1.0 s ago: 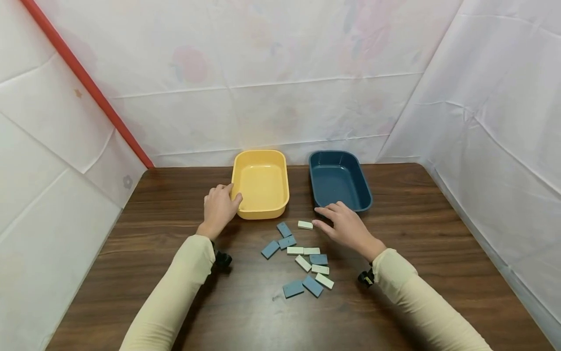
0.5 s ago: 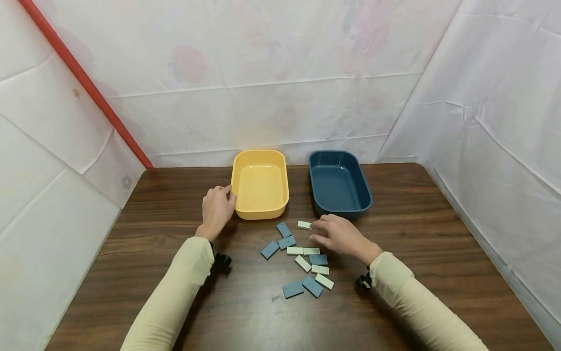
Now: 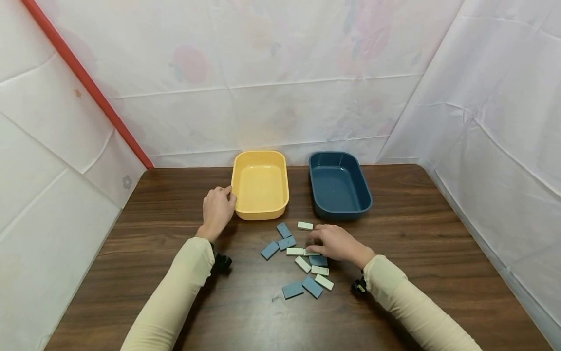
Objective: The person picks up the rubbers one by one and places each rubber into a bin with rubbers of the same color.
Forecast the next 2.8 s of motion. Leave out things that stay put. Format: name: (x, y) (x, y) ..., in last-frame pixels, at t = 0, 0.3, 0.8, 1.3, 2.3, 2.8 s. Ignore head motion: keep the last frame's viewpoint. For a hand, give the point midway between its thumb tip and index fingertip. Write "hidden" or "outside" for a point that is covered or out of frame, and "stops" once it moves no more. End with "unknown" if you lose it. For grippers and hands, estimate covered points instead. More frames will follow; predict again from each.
white rubber: (310, 253) (308, 252) (308, 252) (308, 249) (310, 234) (314, 221)
right hand: (300, 250) (298, 254) (298, 257) (298, 253) (302, 238) (306, 224)

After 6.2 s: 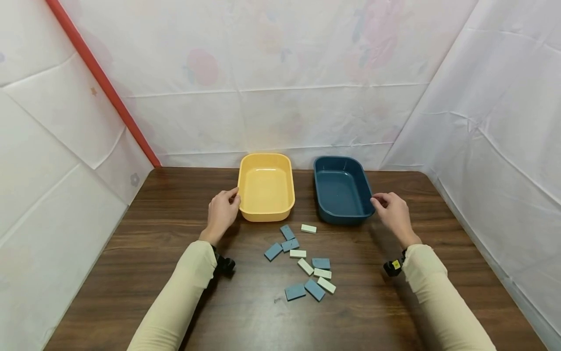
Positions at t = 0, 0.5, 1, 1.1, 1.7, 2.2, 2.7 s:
left hand: (230, 191) (231, 193) (234, 195) (237, 197) (258, 219) (269, 240) (271, 251)

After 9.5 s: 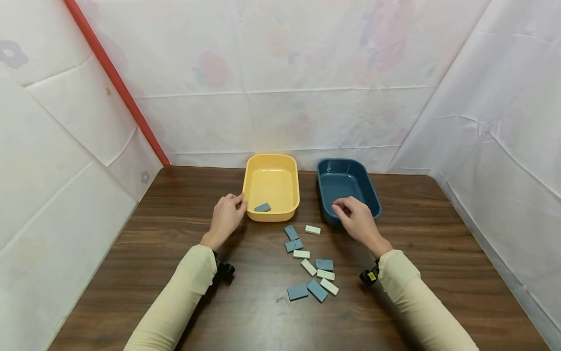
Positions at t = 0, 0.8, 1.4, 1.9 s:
right hand: (326, 207) (300, 232) (301, 234) (303, 224)

